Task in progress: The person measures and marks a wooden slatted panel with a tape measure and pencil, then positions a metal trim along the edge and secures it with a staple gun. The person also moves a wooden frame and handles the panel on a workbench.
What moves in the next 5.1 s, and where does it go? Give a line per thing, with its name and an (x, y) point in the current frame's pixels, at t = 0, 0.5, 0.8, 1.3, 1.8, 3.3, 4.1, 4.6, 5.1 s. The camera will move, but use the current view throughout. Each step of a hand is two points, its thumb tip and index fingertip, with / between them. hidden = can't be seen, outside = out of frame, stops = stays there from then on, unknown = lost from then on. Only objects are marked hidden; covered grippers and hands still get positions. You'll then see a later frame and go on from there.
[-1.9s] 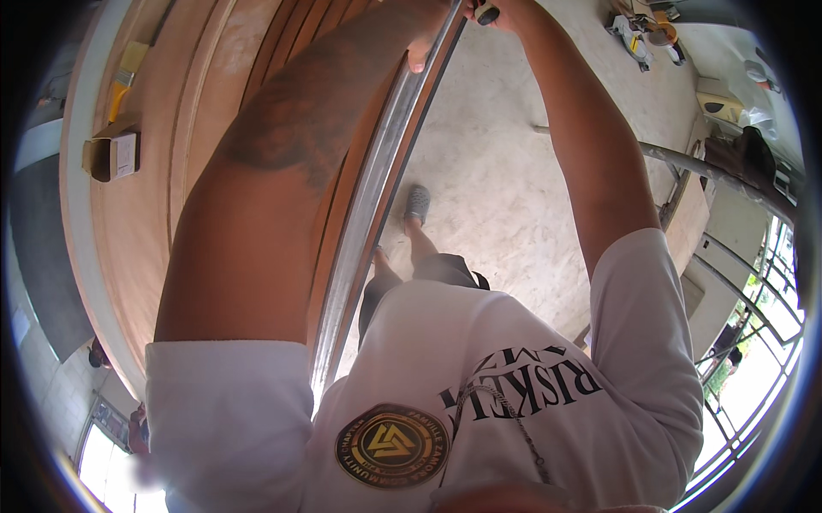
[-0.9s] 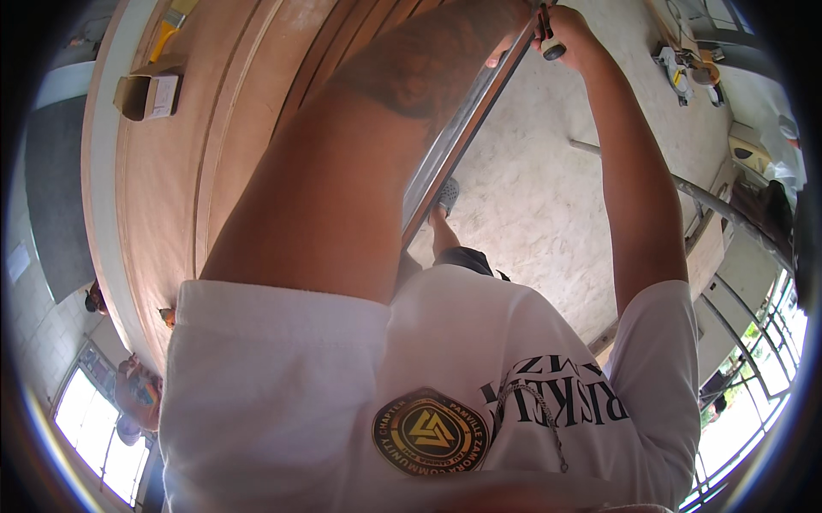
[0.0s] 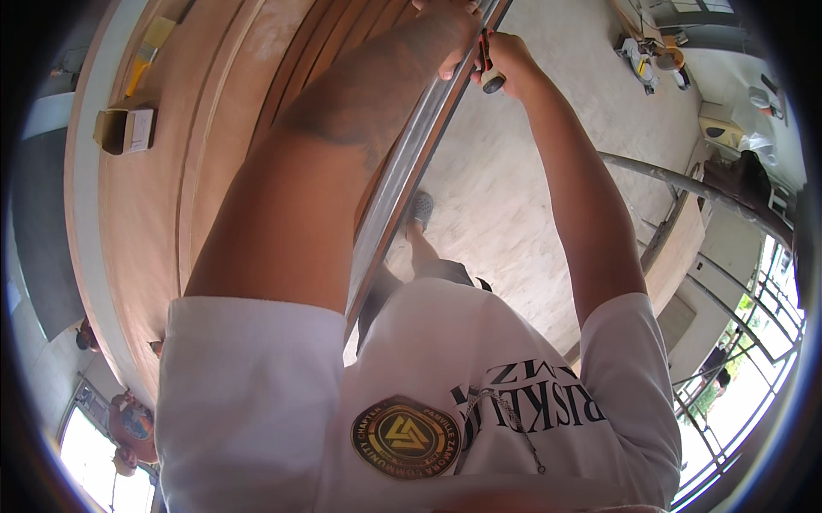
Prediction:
orange and black utility knife: (488, 64) (491, 55) (493, 53) (487, 65) (475, 91) (463, 103) (457, 128) (443, 165) (431, 183)
long silver metal bar: (411, 156) (404, 167) (396, 178) (395, 185) (398, 184) (368, 232) (368, 246) (377, 235) (363, 250)
left hand: (448, 60)/(470, 33) (428, 96)/(443, 55) (416, 113)/(446, 56) (422, 108)/(446, 59) (426, 105)/(447, 62) (419, 139)/(424, 118) (421, 149)/(421, 132) (420, 145)/(417, 131) (417, 146)/(412, 134)
right hand: (483, 41)/(475, 47) (489, 34)/(479, 40) (488, 32)/(479, 38) (477, 44)/(470, 51) (468, 67)/(460, 76) (456, 75)/(447, 97) (436, 107)/(439, 122) (430, 136)/(426, 148) (425, 159)/(416, 170)

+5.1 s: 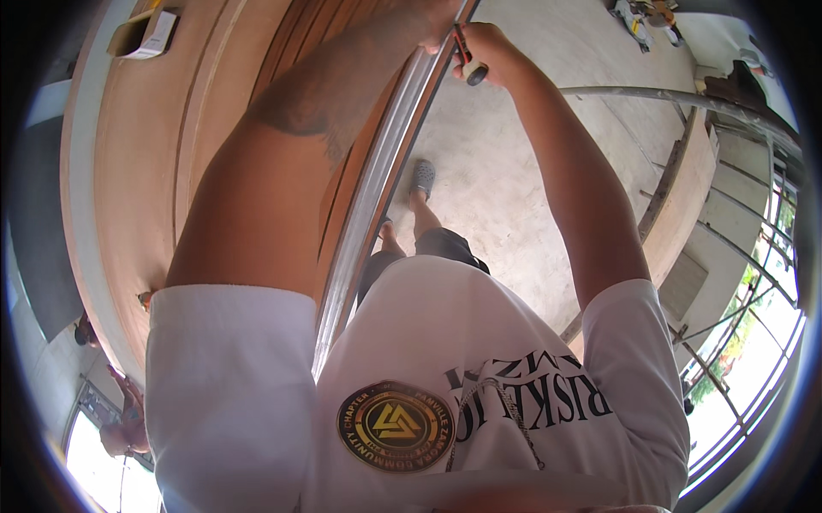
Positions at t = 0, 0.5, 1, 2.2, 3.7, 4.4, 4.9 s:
orange and black utility knife: (466, 55) (470, 47) (473, 46) (484, 39) (437, 123) (423, 150) (419, 143)
long silver metal bar: (392, 139) (380, 160) (375, 178) (376, 171) (370, 189) (367, 189) (353, 205)
left hand: (450, 26)/(443, 20) (427, 70)/(427, 55) (426, 81)/(426, 63) (421, 85)/(426, 61) (415, 115)/(427, 80) (410, 122)/(423, 83) (418, 115)/(432, 73)
right hand: (459, 33)/(451, 43) (456, 22)/(450, 39) (460, 18)/(453, 35) (474, 9)/(462, 24) (427, 92)/(422, 110) (426, 115)/(414, 131) (369, 148)/(411, 140)

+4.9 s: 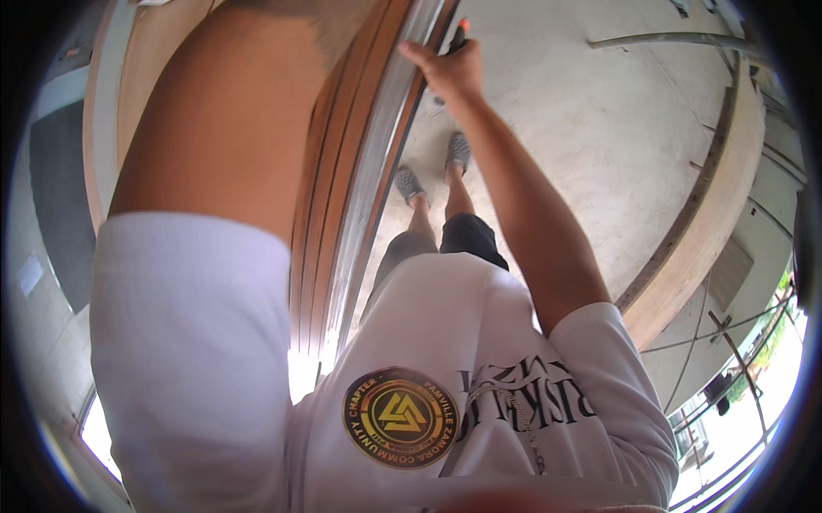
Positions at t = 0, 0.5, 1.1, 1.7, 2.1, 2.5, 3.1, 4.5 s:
orange and black utility knife: (456, 46) (467, 48) outside outside outside outside outside (449, 42)
long silver metal bar: (383, 115) (392, 181) (399, 146) (358, 225) (359, 223) (355, 223) (357, 225) (390, 124)
left hand: (452, 17)/outside (326, 220)/(317, 197) (326, 363)/(329, 356) (330, 355)/(331, 348) (329, 354)/(330, 348) (327, 355)/(327, 348) (329, 353)/(329, 347) (354, 174)/(352, 130)
right hand: (399, 46)/(448, 48) (432, 19)/(450, 27) outside outside outside outside outside (407, 41)/(440, 46)

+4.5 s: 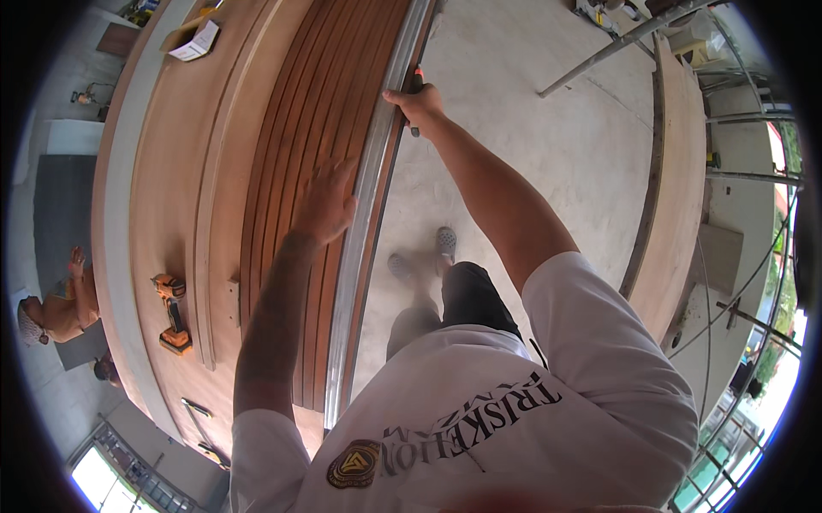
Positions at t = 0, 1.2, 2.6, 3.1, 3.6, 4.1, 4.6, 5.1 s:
orange and black utility knife: (416, 92) (440, 10) (470, 9) (467, 8) (471, 5) (468, 6) (444, 27) (440, 20)
long silver metal bar: (376, 160) (398, 65) hidden (389, 79) (390, 81) (390, 84) (391, 86) (394, 107)
left hand: (350, 201)/(347, 161) (367, 159)/(378, 90) unknown
right hand: (384, 93)/(409, 98) (431, 13)/(438, 14) outside/(451, 6) outside/(445, 5) outside/(446, 2) outside/(449, 3) (428, 16)/(438, 14) (410, 20)/(434, 14)

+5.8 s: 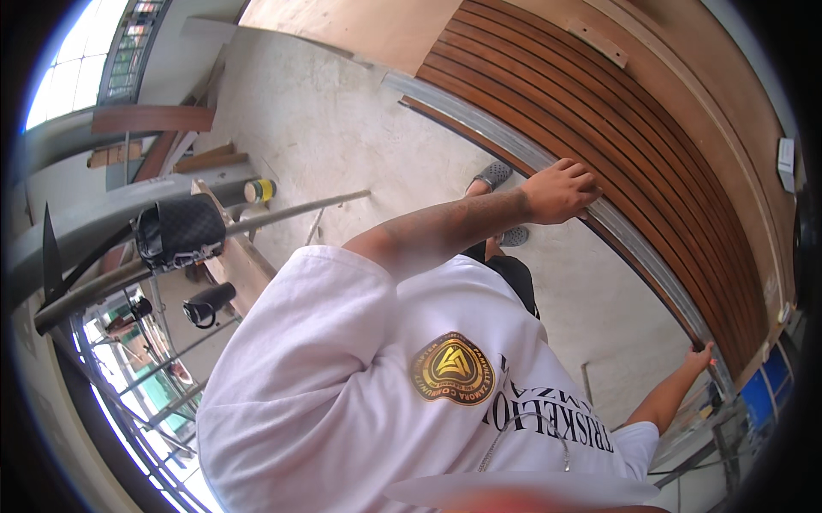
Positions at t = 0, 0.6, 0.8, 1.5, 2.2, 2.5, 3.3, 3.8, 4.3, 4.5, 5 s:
orange and black utility knife: (704, 354) (707, 350) (705, 352) (700, 340) (700, 333) (677, 367) (699, 370) (698, 372) (696, 374) (695, 376) (698, 383)
long silver metal bar: (604, 212) (608, 204) (609, 207) (666, 272) (679, 283) (678, 284) (666, 275) (651, 267) (634, 265) (631, 265) (634, 273)
left hand: (585, 214)/(601, 194) (591, 211)/(602, 193) (589, 213)/(602, 193) (658, 279)/(683, 296) (689, 294)/(707, 330) (688, 292)/(707, 330) (687, 295)/(707, 332) (684, 298)/(706, 332) stops
right hand: (716, 340)/(707, 341) (720, 337)/(710, 339) (718, 337)/(709, 343) (705, 325)/(698, 340) (707, 327)/(700, 339) (685, 362)/(674, 357) (711, 369)/(703, 366) (714, 363)/(709, 361) (710, 366)/(706, 360) (709, 368)/(704, 363) (707, 373)/(703, 371)

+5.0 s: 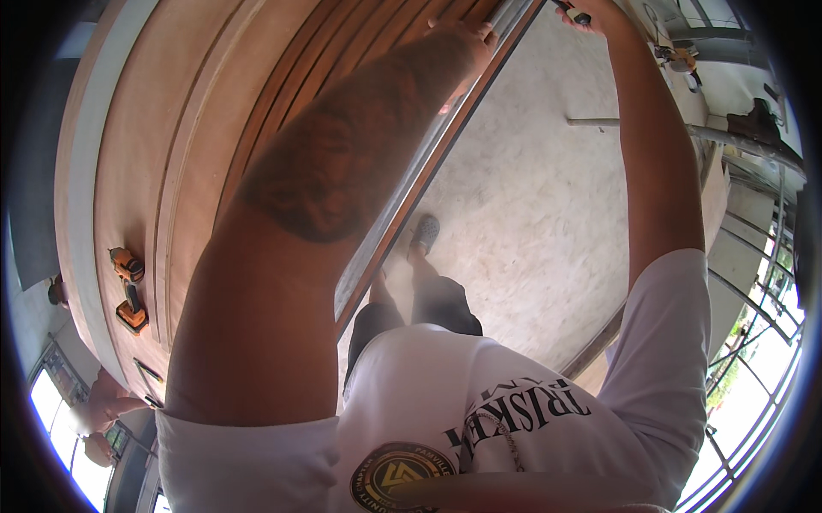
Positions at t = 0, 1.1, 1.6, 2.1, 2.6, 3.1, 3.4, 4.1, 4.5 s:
orange and black utility knife: (572, 12) (566, 26) (531, 60) (541, 43) (549, 31) (551, 19) (549, 13) (547, 17) (549, 21)
long silver metal bar: (424, 156) (404, 169) (388, 184) (363, 227) (366, 243) (366, 243) (352, 247) (353, 243) (358, 242)
left hand: (440, 102)/(492, 32) (441, 90)/(486, 36) (447, 87)/(478, 47) (448, 110)/(464, 78) (252, 324)/(237, 302) (292, 408)/(272, 394) stops
right hand: outside/(554, 4) (543, 5)/(539, 12) (514, 36)/(510, 45) (522, 44)/(513, 49) (546, 23)/(548, 31) (536, 9)/(540, 16) (536, 4)/(530, 6) (531, 7)/(538, 13) (532, 9)/(538, 14)

